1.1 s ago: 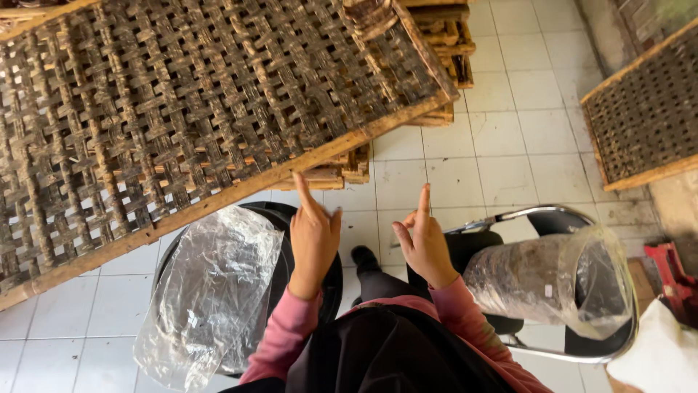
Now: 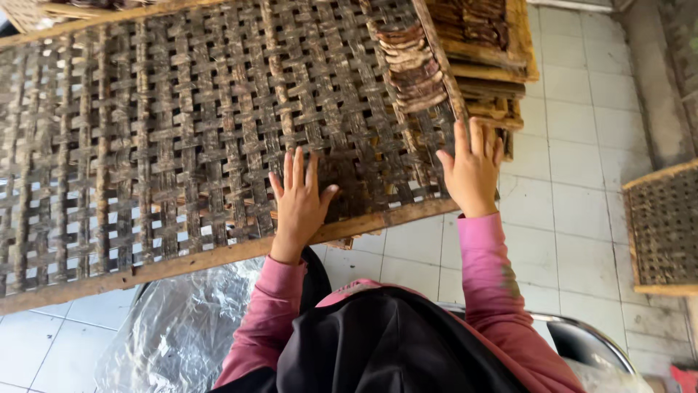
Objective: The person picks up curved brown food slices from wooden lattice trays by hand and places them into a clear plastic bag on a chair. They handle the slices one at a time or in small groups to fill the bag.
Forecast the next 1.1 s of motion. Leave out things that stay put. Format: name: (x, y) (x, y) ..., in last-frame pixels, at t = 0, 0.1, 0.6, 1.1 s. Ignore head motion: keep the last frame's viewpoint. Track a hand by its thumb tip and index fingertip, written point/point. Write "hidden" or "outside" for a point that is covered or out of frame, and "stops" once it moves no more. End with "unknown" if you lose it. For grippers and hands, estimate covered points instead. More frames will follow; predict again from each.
right hand: (438, 155)/(457, 125) (440, 148)/(460, 119) (435, 120)/(424, 93) (427, 104)/(419, 93)

